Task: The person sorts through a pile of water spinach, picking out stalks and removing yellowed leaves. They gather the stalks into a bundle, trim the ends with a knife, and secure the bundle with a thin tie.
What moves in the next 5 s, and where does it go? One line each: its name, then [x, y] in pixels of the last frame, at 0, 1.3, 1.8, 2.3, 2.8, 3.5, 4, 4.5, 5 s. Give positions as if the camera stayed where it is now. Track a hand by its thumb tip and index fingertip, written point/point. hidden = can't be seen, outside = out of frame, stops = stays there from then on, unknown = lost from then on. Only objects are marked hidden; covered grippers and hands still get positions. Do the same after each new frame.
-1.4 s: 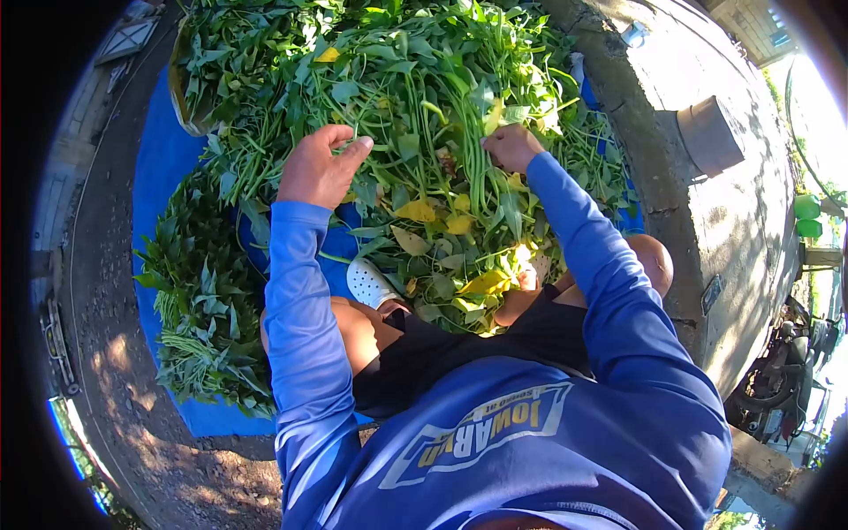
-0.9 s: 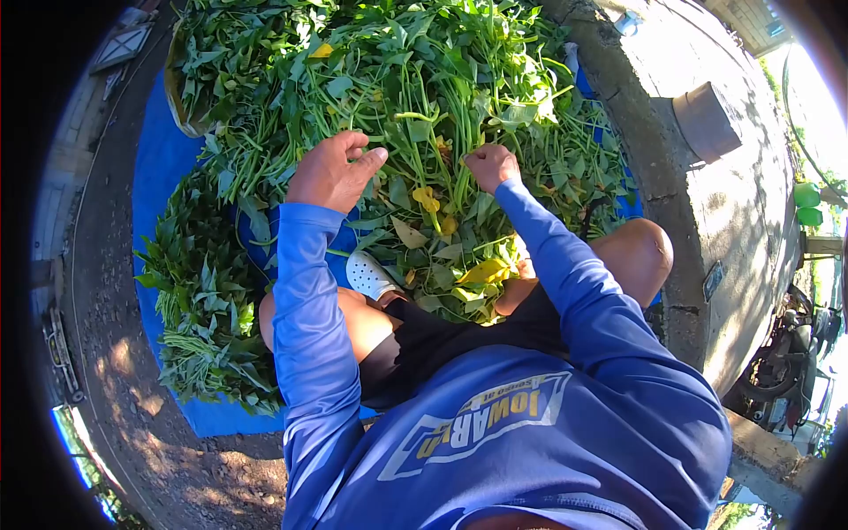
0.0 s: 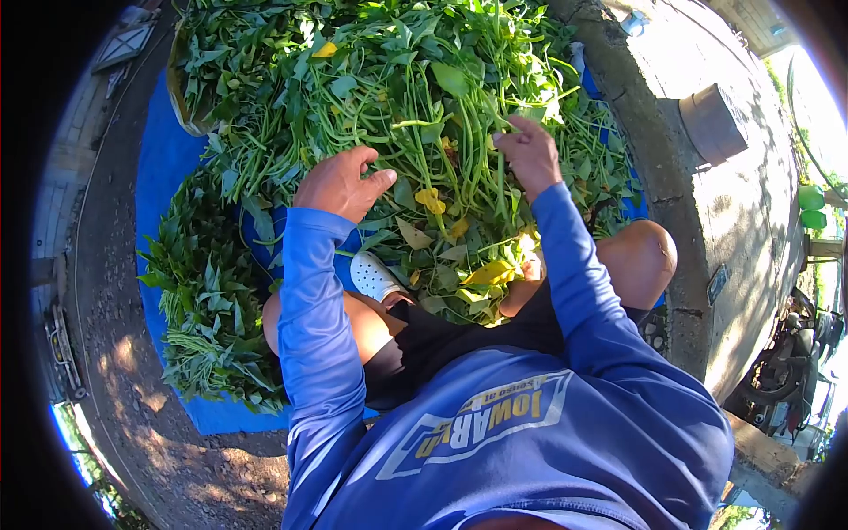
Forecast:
bundle of water spinach stalks: hidden [399, 125] [294, 113] [353, 121] [407, 130] [394, 127] [406, 114] [382, 149] [333, 151]
left hand: [392, 175]/[370, 159] [404, 131]/[395, 133] [301, 122]/[315, 146] [368, 132]/[370, 146] [414, 150]/[415, 155] [400, 131]/[398, 134] [407, 118]/[420, 122] [376, 133]/[391, 138] [321, 129]/[343, 129]
right hand: [496, 139]/[506, 126] [485, 184]/[488, 176] [483, 124]/[487, 123] [475, 155]/[471, 137] [468, 218]/[462, 187] [549, 430]/[545, 427] [618, 377]/[611, 377] [428, 239]/[417, 222] [434, 217]/[419, 215]

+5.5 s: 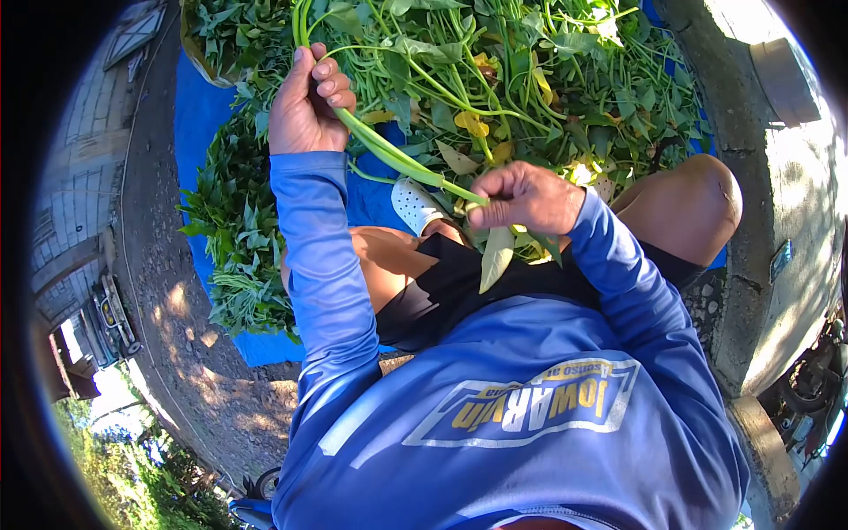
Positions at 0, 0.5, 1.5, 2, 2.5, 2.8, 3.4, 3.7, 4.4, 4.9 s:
bundle of water spinach stalks: [315, 73] [297, 58] [374, 61] [379, 89] [361, 101] [352, 92] [318, 81] [332, 75] [288, 68] [286, 78]
left hand: [293, 54]/[318, 50] [282, 55]/[307, 51] [373, 77]/[392, 78] [384, 100]/[409, 104] [370, 103]/[387, 120] [356, 88]/[378, 113] [311, 83]/[348, 107] [323, 77]/[356, 109] [283, 74]/[324, 98] [280, 82]/[323, 105]
right hand: [471, 217]/[471, 223] [445, 112]/[448, 93] [428, 91]/[425, 67] [417, 123]/[417, 110] [458, 156]/[459, 156] [464, 163]/[462, 169] [456, 180]/[456, 183] [468, 234]/[477, 240] [449, 242]/[453, 244] [435, 166]/[438, 170]

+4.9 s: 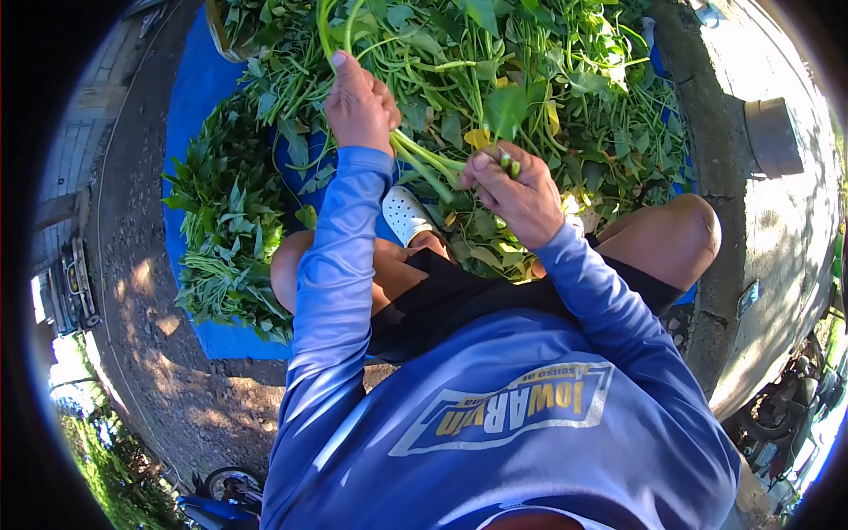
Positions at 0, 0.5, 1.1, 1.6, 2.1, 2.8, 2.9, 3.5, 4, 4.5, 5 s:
bundle of water spinach stalks: [339, 53] [327, 40] [314, 45] [322, 52] [428, 41] [442, 51] [441, 54] [401, 57] [401, 76] [413, 106] [398, 107]
water spinach stalk with yellow leaf: [480, 113] [484, 118] [512, 116] [508, 74] [467, 90] [461, 65] [457, 64] [470, 77] [476, 86] hidden hidden
left hand: [334, 55]/[366, 90] [321, 43]/[351, 80] [313, 47]/[342, 84] [323, 56]/[351, 90] [444, 44]/[452, 62] [461, 79]/[460, 79] [457, 80]/[458, 79] [418, 61]/[426, 77] [414, 76]/[433, 96] [443, 98]/[445, 115] [414, 100]/[423, 122]
right hand: [467, 172]/[463, 177] [484, 121]/[492, 118] [508, 127]/[517, 95] [528, 131]/[520, 111] [489, 135]/[486, 105] [500, 13]/[499, 18] [516, 30]/[513, 39] [480, 111]/[484, 102] [500, 116]/[504, 106] [514, 136]/[517, 127] [552, 164]/[548, 169]

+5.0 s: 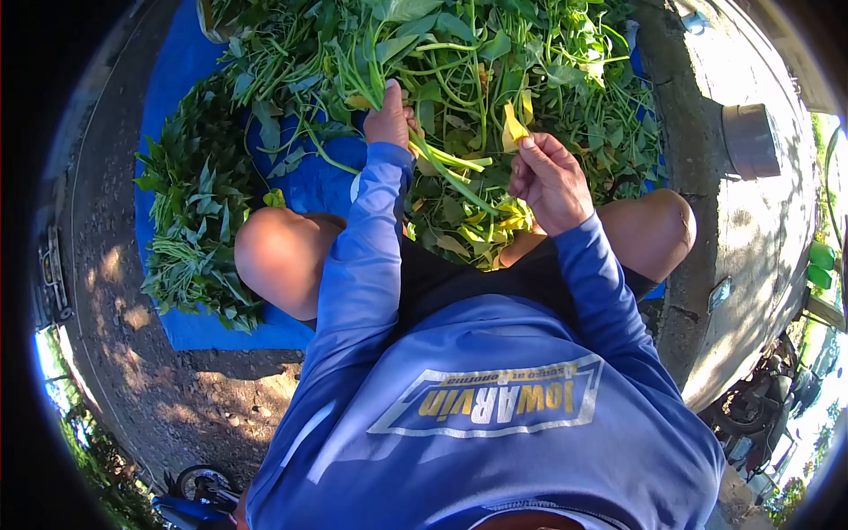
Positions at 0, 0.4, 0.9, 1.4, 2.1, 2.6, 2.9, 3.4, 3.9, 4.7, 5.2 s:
bundle of water spinach stalks: [374, 85] [364, 48] [379, 77] [393, 80] [381, 111] [356, 107] [368, 63] [388, 84] [384, 85] [393, 99] [400, 107]
long curved water spinach stalk: hidden hidden hidden hidden hidden hidden [531, 84] [572, 70] [677, 50] [422, 143] hidden
left hand: [390, 79]/[397, 101] [377, 43]/[382, 75] [402, 82]/[404, 99] [417, 85]/[416, 92] [401, 119]/[404, 147] [372, 111]/[371, 145] [395, 67]/[391, 97] [416, 94]/[409, 106] [409, 91]/[406, 112] [400, 106]/[430, 133] [418, 107]/[423, 128]
right hand: [525, 144]/[521, 149] [489, 131]/[489, 117] [502, 103]/[510, 96] [509, 49]/[512, 35] [450, 128]/[444, 118] [500, 114]/[509, 110] [512, 107]/[525, 99] [569, 68]/[560, 62] [687, 61]/[668, 47] [440, 161]/[438, 144] [442, 162]/[436, 140]

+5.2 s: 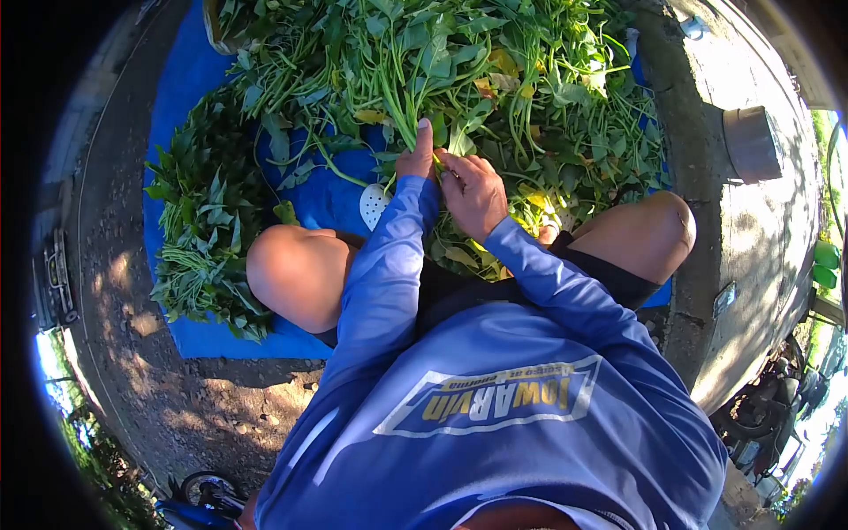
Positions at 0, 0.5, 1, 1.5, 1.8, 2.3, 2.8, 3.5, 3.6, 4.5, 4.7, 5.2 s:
bundle of water spinach stalks: [408, 122] [393, 104] [392, 99] [398, 102] [403, 104] [418, 119] [416, 120] [419, 114] [418, 114] [393, 114] stops
left hand: [426, 121]/[431, 142] [414, 98]/[417, 114] [421, 93]/[419, 110] [432, 109]/[426, 126] [435, 108]/[428, 126] [449, 121]/[447, 139] [446, 136]/[445, 150] [452, 133]/[444, 145] [451, 133]/[443, 140] [424, 116]/[420, 125] [423, 109]/[414, 128] [433, 112]/[426, 128]
right hand: [450, 176]/[444, 155] [457, 239]/[439, 229] [514, 130]/[517, 125] [535, 102]/[544, 95] [553, 95]/[564, 80] [459, 159]/[457, 144] [445, 125]/[442, 113] [437, 48]/[445, 46] [432, 36]/[440, 27] [511, 42]/[521, 36] [472, 146]/[466, 138] [475, 199]/[475, 189]

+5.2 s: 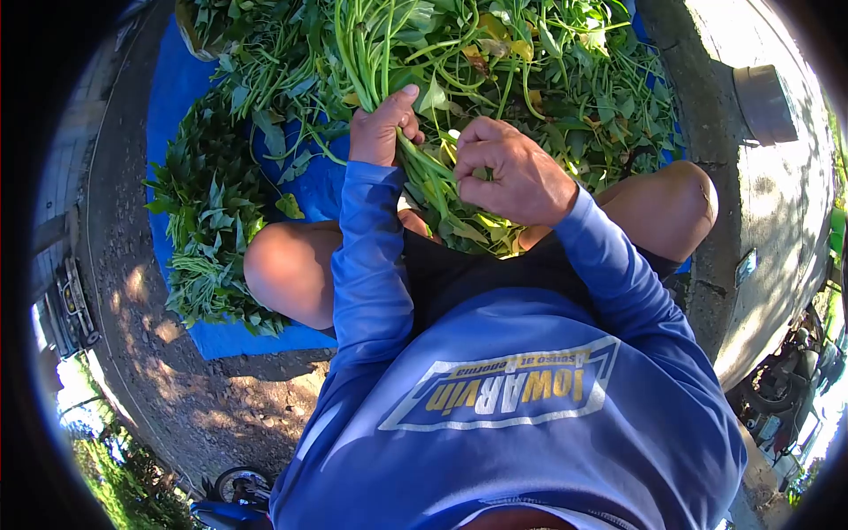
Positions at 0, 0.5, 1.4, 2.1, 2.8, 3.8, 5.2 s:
bundle of water spinach stalks: [374, 90] [370, 93] [303, 93] [368, 80] [376, 84] [385, 103] [378, 93]
left hand: [413, 87]/[409, 104] [403, 93]/[399, 108] [332, 73]/[326, 99] [407, 78]/[406, 89] [415, 87]/[414, 106] [401, 94]/[424, 107] [409, 92]/[404, 107]
right hand: [467, 175]/[466, 164] [459, 185]/[450, 170] [497, 174]/[497, 158] [537, 71]/[537, 60] [507, 44]/[507, 48] [418, 117]/[416, 107] [492, 63]/[493, 48]

